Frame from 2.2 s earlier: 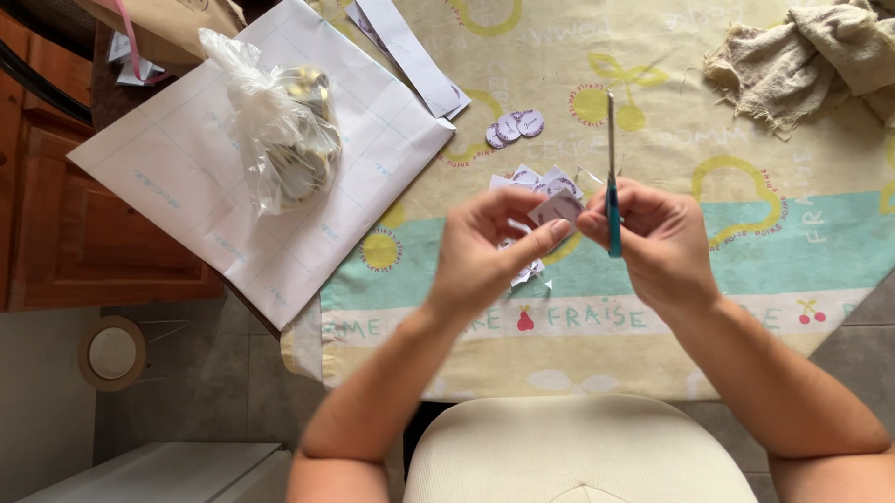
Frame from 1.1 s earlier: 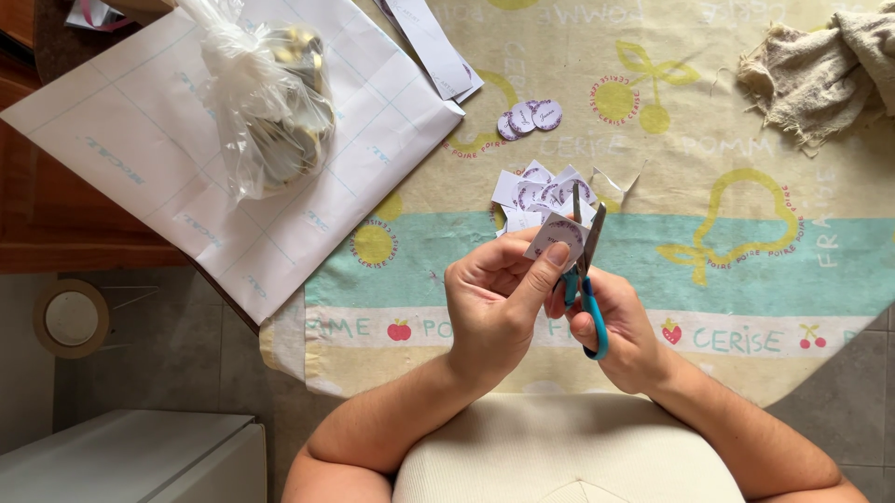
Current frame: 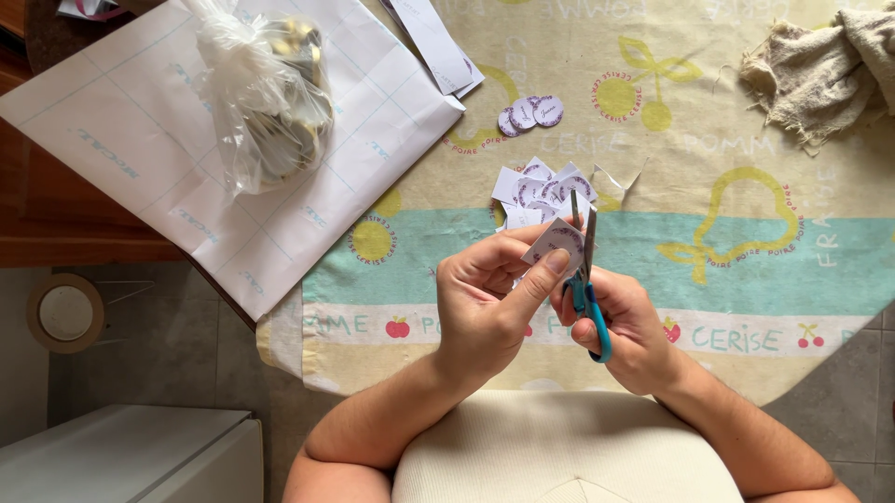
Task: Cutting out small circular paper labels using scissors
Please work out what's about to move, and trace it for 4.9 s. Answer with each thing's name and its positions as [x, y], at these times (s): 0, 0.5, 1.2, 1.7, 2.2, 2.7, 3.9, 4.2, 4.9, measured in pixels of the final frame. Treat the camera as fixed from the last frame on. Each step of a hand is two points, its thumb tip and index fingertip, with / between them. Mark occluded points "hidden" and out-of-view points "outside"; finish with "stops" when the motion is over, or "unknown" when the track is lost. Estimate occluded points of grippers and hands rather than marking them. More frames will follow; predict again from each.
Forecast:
teal-handled scissors: [585, 281] [592, 287] [595, 291] [594, 292] [594, 295] [594, 298] [591, 302] [589, 304] [596, 309]
small white paper label with purple print: [557, 246] [564, 256] [566, 260] [566, 263] [560, 267] [560, 272] [560, 278] [558, 278] [566, 290]
left hand: [566, 258]/[563, 279] [576, 269]/[566, 289] [573, 274]/[561, 290] [577, 270]/[567, 300] [569, 274]/[563, 300] [564, 279]/[559, 304] [571, 280]/[562, 307] [567, 282]/[560, 304] [575, 292]/[564, 320]
right hand: [572, 326]/[563, 325] [580, 336]/[568, 329] [581, 341]/[573, 336] [586, 343]/[561, 321] [582, 349]/[566, 330] [584, 352]/[575, 339] [582, 361]/[559, 323] [582, 358]/[564, 331] [591, 371]/[564, 332]

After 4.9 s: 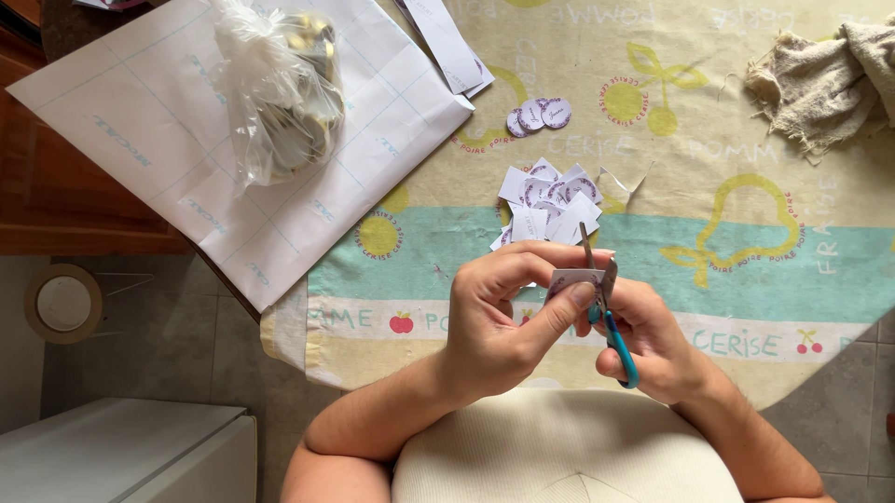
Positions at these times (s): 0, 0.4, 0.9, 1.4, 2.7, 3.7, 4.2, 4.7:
right hand: [597, 365]/[570, 328] [601, 370]/[582, 339] [589, 361]/[572, 336] [590, 356]/[568, 322] [614, 369]/[599, 342] [605, 352]/[584, 331] [603, 354]/[587, 337] [610, 360]/[570, 319]

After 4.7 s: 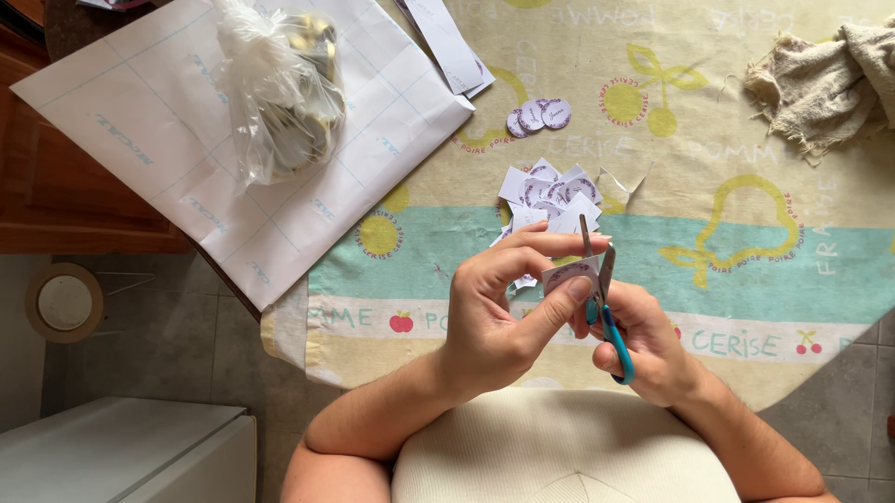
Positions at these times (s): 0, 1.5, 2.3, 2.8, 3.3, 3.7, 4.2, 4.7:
left hand: [585, 281]/[565, 310] [580, 273]/[572, 302] [580, 279]/[559, 309] [586, 285]/[559, 317] [583, 283]/[551, 311] [583, 288]/[547, 312] [584, 289]/[551, 311] [581, 279]/[565, 309]
right hand: [606, 354]/[568, 316] [593, 346]/[558, 297] [599, 351]/[583, 332] [607, 356]/[577, 325] [607, 355]/[590, 337] [616, 360]/[608, 343] [621, 361]/[612, 345] [595, 354]/[564, 310]

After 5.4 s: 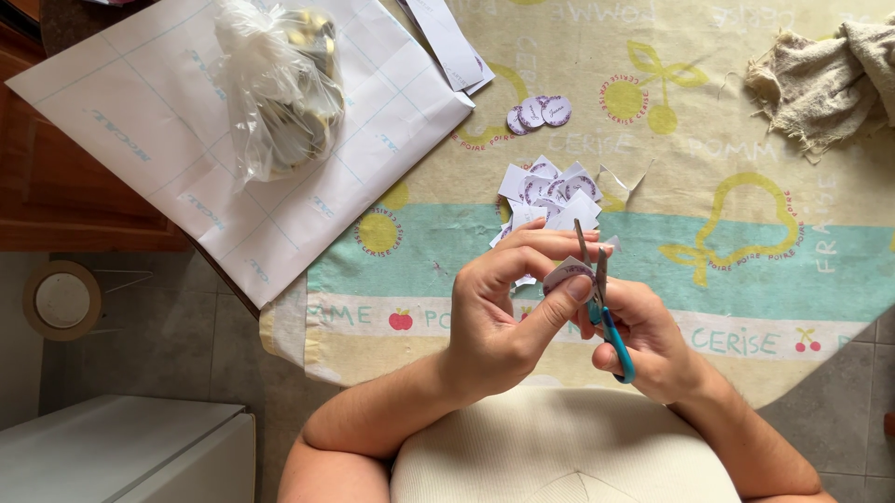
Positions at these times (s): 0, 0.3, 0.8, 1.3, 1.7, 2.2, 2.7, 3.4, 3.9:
small white paper label with purple print: [568, 275] [567, 277] [570, 276] [570, 277] [567, 279] [565, 281] [584, 261] stops
left hand: [584, 282]/[572, 307] [584, 284]/[571, 308] [589, 283]/[570, 313] [588, 285]/[571, 311] [587, 286]/[566, 312] [589, 290]/[567, 310] [595, 268]/[589, 279] [604, 267]/[592, 294] [601, 268]/[580, 299]
right hand: [603, 355]/[592, 335] [610, 358]/[603, 339] [609, 356]/[569, 318] [608, 357]/[581, 333] [613, 361]/[611, 341] [613, 363]/[614, 344] [600, 347]/[583, 338] [608, 341]/[597, 332] [608, 344]/[602, 337]

